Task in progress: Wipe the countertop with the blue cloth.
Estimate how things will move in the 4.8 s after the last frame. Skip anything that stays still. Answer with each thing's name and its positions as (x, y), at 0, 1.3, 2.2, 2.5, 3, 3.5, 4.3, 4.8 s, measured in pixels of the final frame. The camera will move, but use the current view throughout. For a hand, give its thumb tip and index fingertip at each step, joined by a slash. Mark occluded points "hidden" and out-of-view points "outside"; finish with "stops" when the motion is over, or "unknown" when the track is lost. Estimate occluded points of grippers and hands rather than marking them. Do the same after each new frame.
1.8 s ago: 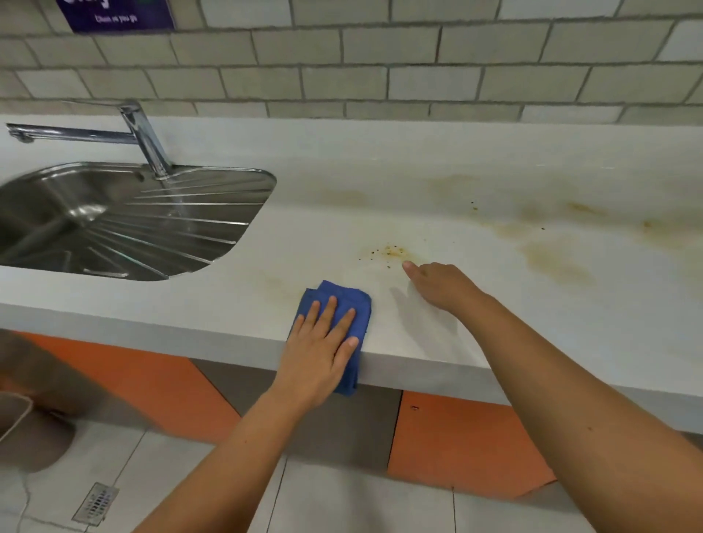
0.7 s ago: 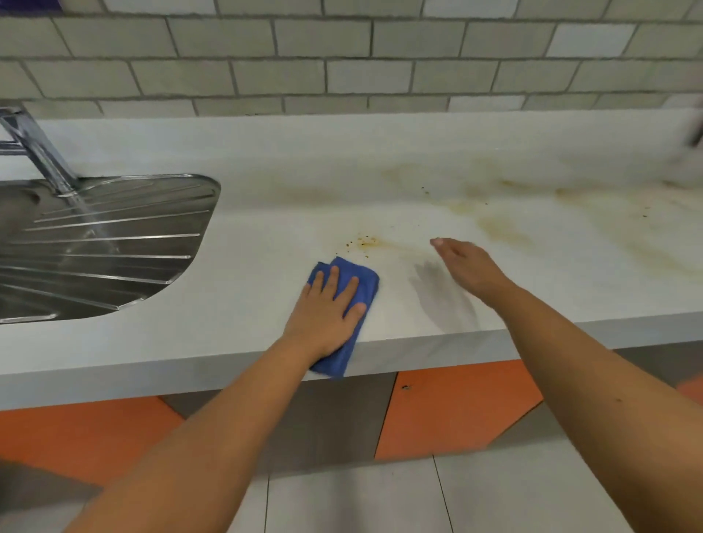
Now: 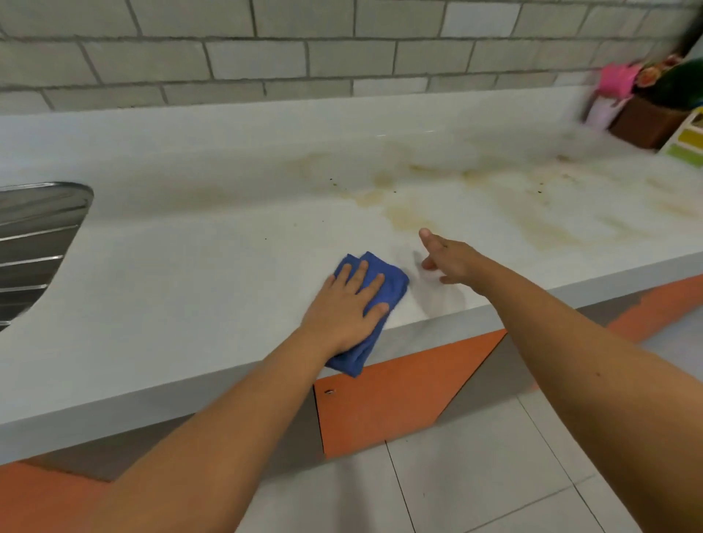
blue cloth: (366, 310) (280, 331) (185, 258) (256, 259) (261, 251) (290, 229) (354, 308) (396, 273)
left hand: (383, 300)/(379, 266) (294, 309)/(284, 279) (191, 241)/(182, 220) (281, 241)/(280, 218) (287, 234)/(283, 214) (313, 215)/(308, 198) (386, 288)/(386, 258) (423, 257)/(413, 234)
right hand: (421, 227)/(420, 237) (391, 241)/(407, 234) (333, 252)/(338, 238) (330, 262)/(339, 235) (332, 251)/(336, 236) (373, 273)/(386, 237) (412, 238)/(415, 216) (513, 232)/(503, 221)

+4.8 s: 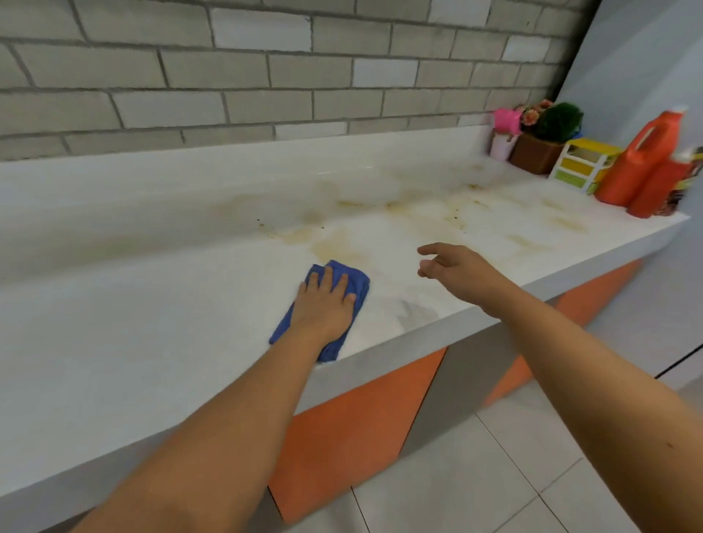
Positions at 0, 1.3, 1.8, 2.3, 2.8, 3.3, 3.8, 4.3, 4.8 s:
blue cloth: (325, 309) (35, 403) outside (27, 270) (42, 293) (74, 242) (27, 270) (114, 238) (130, 213)
left hand: (349, 290)/(339, 268) (64, 368)/(42, 334) outside (44, 251)/(23, 238) (53, 271)/(45, 249) (85, 224)/(70, 214) (34, 248)/(15, 236) (122, 221)/(115, 208) (137, 201)/(121, 201)
right hand: (422, 258)/(415, 248) (175, 306)/(206, 274) (161, 285)/(200, 262) (158, 291)/(202, 260) (163, 257)/(198, 255) (177, 257)/(199, 239) (171, 252)/(195, 240) stops

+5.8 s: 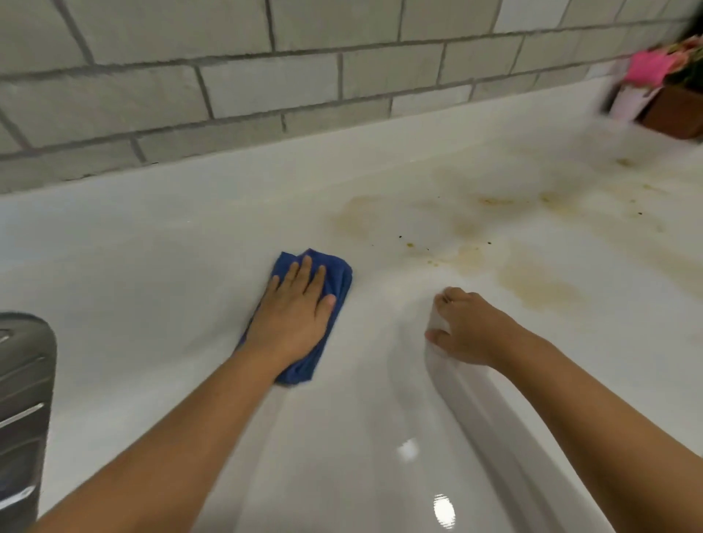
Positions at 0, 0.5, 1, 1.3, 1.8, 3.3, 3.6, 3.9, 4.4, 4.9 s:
blue cloth: (301, 314) (216, 263) (365, 370) (339, 369) (266, 302) (288, 243) (337, 223) (463, 285) (432, 316) (516, 362)
left hand: (330, 286)/(316, 257) (234, 240)/(214, 223) (301, 288)/(302, 261) (201, 261)/(180, 249) (194, 256)/(172, 244) (206, 262)/(180, 250) (206, 263)/(180, 252) stops
right hand: (424, 326)/(433, 294) (429, 326)/(435, 290) (357, 319)/(381, 294) (282, 354)/(299, 307) (228, 282)/(229, 256) (261, 233)/(273, 206) (318, 206)/(330, 189) (441, 259)/(454, 236) (399, 287)/(417, 261) (498, 323)/(513, 295)

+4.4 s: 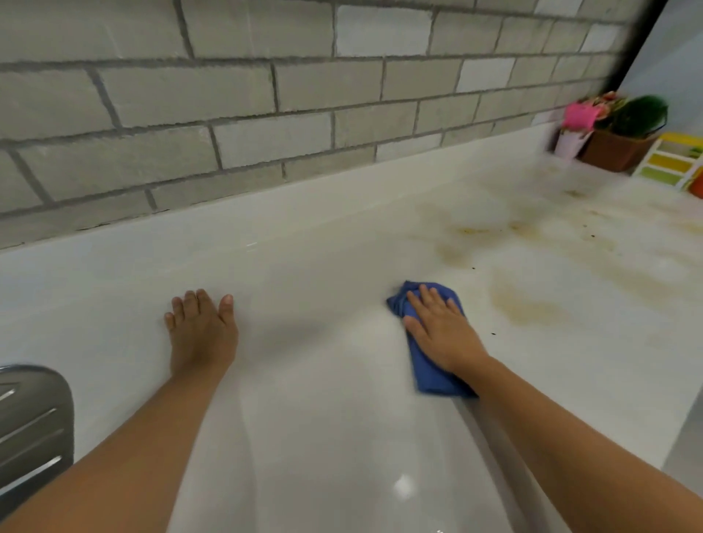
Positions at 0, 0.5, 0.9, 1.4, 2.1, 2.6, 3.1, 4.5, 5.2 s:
blue cloth: (434, 337) (512, 373) (422, 410) (471, 493) (464, 489) (302, 450) (260, 493) (362, 337) (395, 313)
right hand: (402, 313)/(414, 288) (492, 339)/(501, 313) (391, 385)/(394, 342) (434, 445)/(439, 388) (510, 400)/(501, 361) (530, 424)/(511, 382) (579, 413)/(558, 370) (643, 365)/(633, 332) (641, 356)/(627, 330)

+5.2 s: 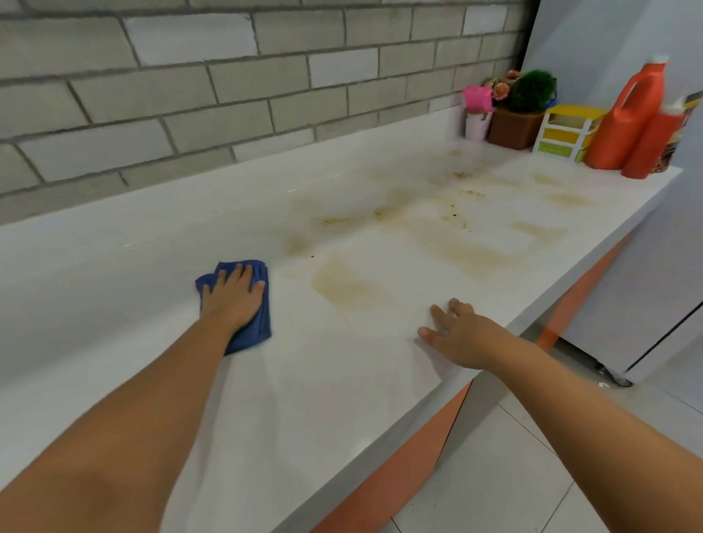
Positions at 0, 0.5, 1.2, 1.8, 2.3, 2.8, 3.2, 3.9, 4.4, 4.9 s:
blue cloth: (236, 306) (292, 359) (301, 343) (296, 346) (256, 392) (252, 346) (202, 274) (198, 247) (216, 249) (275, 280)
left hand: (259, 281)/(246, 264) (327, 332)/(311, 302) (334, 315)/(320, 288) (324, 318)/(314, 291) (275, 354)/(276, 321) (265, 307)/(265, 283) (213, 247)/(203, 237) (208, 224)/(204, 216) (226, 228)/(224, 218) (286, 255)/(292, 236)
right hand: (419, 327)/(430, 303) (430, 313)/(433, 303) (438, 300)/(444, 286) (443, 299)/(447, 286) (411, 294)/(428, 275) (363, 250)/(376, 251) (357, 254)/(373, 255) (346, 255)/(376, 249) stops

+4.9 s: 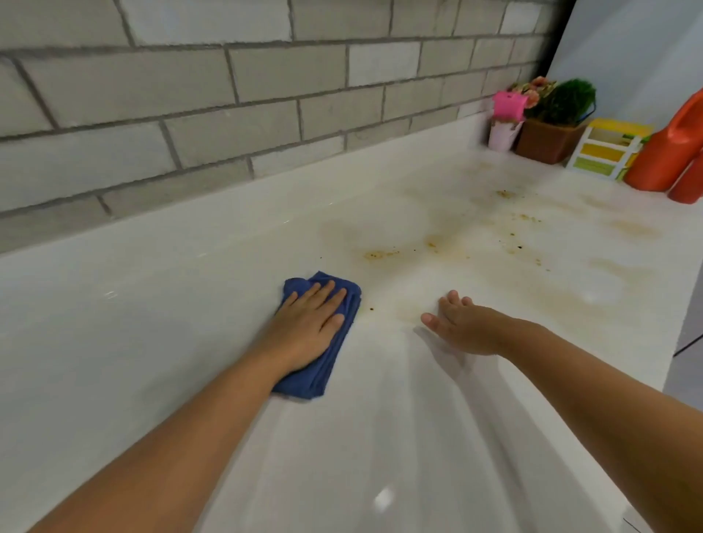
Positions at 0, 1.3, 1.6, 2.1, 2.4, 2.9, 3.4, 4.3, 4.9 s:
blue cloth: (314, 334) (300, 283) (405, 382) (387, 342) (507, 438) (530, 393) (454, 374) (514, 420) (364, 324)
left hand: (337, 310)/(339, 280) (322, 261)/(311, 243) (445, 357)/(432, 318) (416, 311)/(396, 284) (550, 410)/(518, 357) (560, 360)/(526, 322) (480, 339)/(444, 311) (545, 379)/(501, 336) (383, 296)/(358, 272)
right hand: (422, 316)/(443, 296) (434, 308)/(441, 292) (445, 301)/(442, 289) (569, 308)/(546, 288) (611, 323)/(597, 308) (653, 337)/(647, 362) (647, 339)/(622, 339) (603, 323)/(609, 339) (459, 308)/(447, 276)

